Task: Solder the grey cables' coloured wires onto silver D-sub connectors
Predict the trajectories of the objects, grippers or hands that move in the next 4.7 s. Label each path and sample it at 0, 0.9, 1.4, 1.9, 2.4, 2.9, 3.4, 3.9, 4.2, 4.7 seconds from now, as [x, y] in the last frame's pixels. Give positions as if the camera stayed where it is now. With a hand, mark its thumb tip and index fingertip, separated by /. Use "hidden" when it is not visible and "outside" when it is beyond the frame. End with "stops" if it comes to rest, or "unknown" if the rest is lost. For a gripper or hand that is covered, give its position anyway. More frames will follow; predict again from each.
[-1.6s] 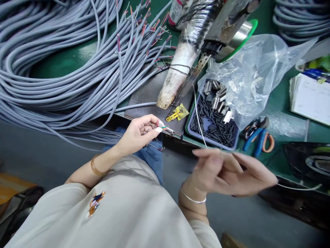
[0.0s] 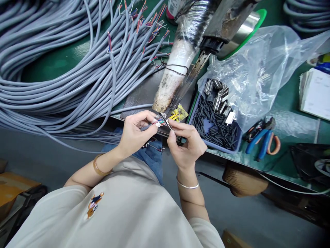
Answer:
thin silver solder wire: [178, 114] [179, 112] [180, 113] [179, 113] [192, 119] [182, 114] [181, 114] [181, 111] stops
right hand: [169, 131]/[170, 136] [169, 128]/[170, 132] [170, 130]/[172, 134] [169, 127]/[170, 130] [198, 139]/[206, 135] [169, 132]/[169, 136] [168, 131]/[169, 136] [168, 128]/[170, 132] stops

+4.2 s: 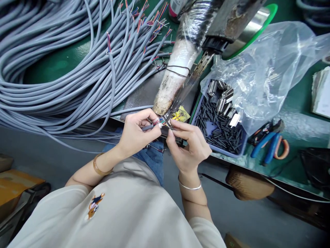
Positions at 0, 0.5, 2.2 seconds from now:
silver D-sub connector: [166, 121] [164, 121] [163, 141]
grey cable with coloured wires: [147, 127] [147, 128] [146, 140]
thin silver solder wire: [183, 114] [180, 114] [189, 135]
left hand: [159, 127]/[155, 129] [159, 127]/[154, 129] [161, 146]/[151, 141]
right hand: [168, 131]/[170, 135] [167, 129]/[169, 134] [174, 161]/[177, 170]

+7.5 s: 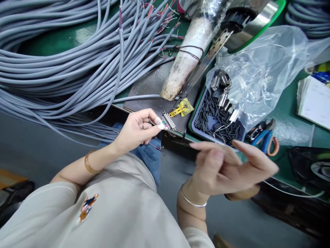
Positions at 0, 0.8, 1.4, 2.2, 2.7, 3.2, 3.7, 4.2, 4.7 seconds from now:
silver D-sub connector: [169, 121] [170, 108] [170, 109] [174, 107] [170, 113] [168, 120] [171, 108] stops
grey cable with coloured wires: [151, 124] [153, 116] [152, 116] [154, 113] [152, 120] [149, 128] [153, 115] stops
thin silver solder wire: [216, 132] [204, 113] [204, 114] [207, 109] [205, 111] [216, 128] [202, 114] stops
left hand: [169, 129]/[158, 127] [166, 114]/[161, 117] [166, 114]/[161, 117] [165, 109]/[167, 115] [164, 119]/[164, 122] [160, 126]/[161, 128] [162, 111]/[165, 114] [164, 112]/[165, 113] [165, 112]/[165, 113]
right hand: [212, 149]/[236, 138] [174, 118]/[174, 121] [173, 119]/[173, 126] [173, 114]/[175, 117] [173, 122]/[174, 124] [196, 138]/[201, 133] [173, 119]/[174, 123] stops

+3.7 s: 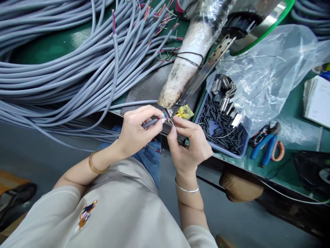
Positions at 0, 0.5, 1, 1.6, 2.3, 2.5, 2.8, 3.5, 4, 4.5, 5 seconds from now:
silver D-sub connector: [169, 116] [169, 116] [169, 116] [168, 118] [168, 118] [169, 118] [167, 118] [168, 116] [169, 116] [169, 117] [169, 125]
grey cable with coloured wires: [150, 123] [150, 124] [150, 125] [150, 125] [151, 125] [150, 125] [149, 127] [150, 125] [150, 124] [150, 125] [150, 134]
left hand: [159, 119]/[162, 122] [162, 120]/[163, 121] [163, 120]/[163, 122] [161, 123]/[161, 127] [161, 122]/[161, 126] [160, 123]/[160, 127] [161, 123]/[162, 127] [161, 121]/[162, 124] [162, 119]/[162, 122] [163, 122]/[164, 125] [162, 131]/[164, 136]

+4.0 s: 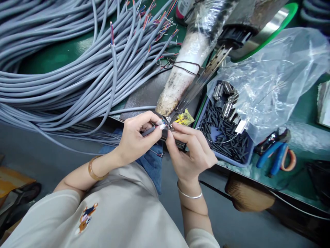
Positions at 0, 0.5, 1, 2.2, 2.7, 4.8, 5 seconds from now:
silver D-sub connector: [168, 123] [167, 124] [168, 132] [169, 123] [166, 125] [161, 148] [162, 145]
grey cable with coloured wires: [148, 131] [148, 132] [148, 141] [151, 130] [148, 132] [138, 140] [140, 138]
thin silver solder wire: [200, 127] [200, 130] hidden hidden hidden [232, 126] [240, 129]
left hand: [161, 126]/[160, 129] [161, 129]/[162, 132] [160, 138]/[162, 143] [160, 126]/[162, 129] [158, 129]/[160, 132] [158, 150]/[154, 142] [158, 146]/[154, 140]
right hand: [169, 132]/[169, 136] [170, 134]/[170, 138] [171, 139]/[173, 141] [171, 132]/[171, 137] [168, 136]/[168, 143] [215, 121]/[222, 127] [224, 128]/[233, 132]

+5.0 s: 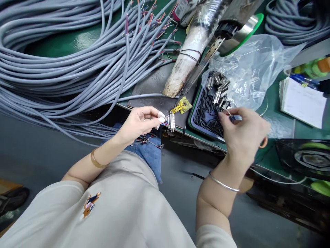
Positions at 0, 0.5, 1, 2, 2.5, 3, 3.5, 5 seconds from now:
silver D-sub connector: [171, 122] [180, 127] [176, 128] [178, 125] [174, 116] [171, 107] [175, 103] [173, 104]
grey cable with coloured wires: [151, 118] [160, 125] [157, 125] [157, 123] [156, 121] [154, 115] [156, 111] [157, 111]
thin silver solder wire: [228, 113] [234, 124] [228, 119] [227, 124] [228, 109] [231, 120] [227, 119] [225, 119]
left hand: [168, 122]/[163, 120] [177, 130]/[172, 127] [174, 130]/[168, 128] [174, 126]/[168, 125] [173, 125]/[165, 125] [171, 113]/[164, 115] [172, 107]/[165, 110] [169, 109]/[164, 111]
right hand: [216, 114]/[223, 116] [192, 125]/[193, 126] [188, 124]/[187, 125] [179, 125]/[179, 114] [205, 124]/[207, 112] [175, 120]/[178, 123] [179, 115]/[182, 118] [175, 112]/[176, 113]

